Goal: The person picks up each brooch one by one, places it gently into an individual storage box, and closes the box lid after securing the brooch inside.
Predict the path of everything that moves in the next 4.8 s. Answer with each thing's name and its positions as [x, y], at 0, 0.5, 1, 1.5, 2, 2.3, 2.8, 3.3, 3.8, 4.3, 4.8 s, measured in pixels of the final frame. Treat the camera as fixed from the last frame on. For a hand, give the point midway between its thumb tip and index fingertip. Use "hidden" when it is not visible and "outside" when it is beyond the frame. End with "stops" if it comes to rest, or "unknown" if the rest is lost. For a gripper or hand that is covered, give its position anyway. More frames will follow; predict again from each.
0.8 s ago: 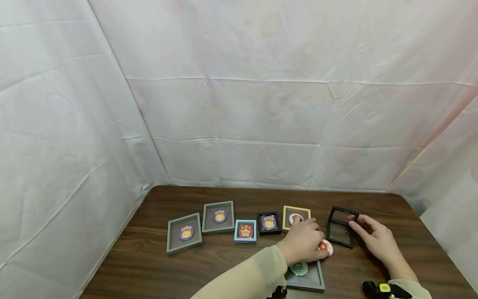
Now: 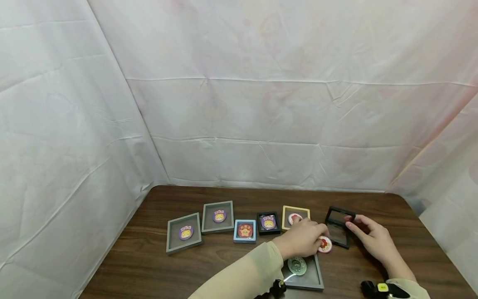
round white brooch with red flower: [324, 244] [326, 235] [330, 234] [327, 235] [325, 235] [325, 234] [333, 235] stops
left hand: [326, 242] [329, 232] [334, 233] [330, 236] [325, 237] [323, 240] [331, 239] [334, 237] [330, 238] [329, 237] [323, 216]

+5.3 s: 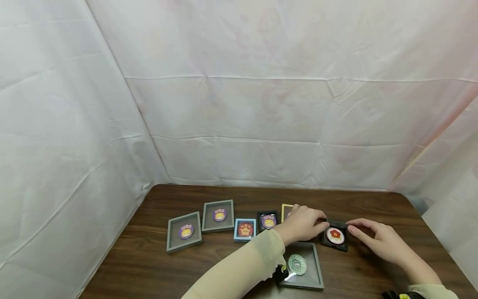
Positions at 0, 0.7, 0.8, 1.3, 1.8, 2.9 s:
left hand: [329, 225] [327, 240] [327, 241] [327, 235] [331, 236] [331, 237]
right hand: [349, 228] [346, 245] [346, 245] [346, 239] [342, 239] [342, 240]

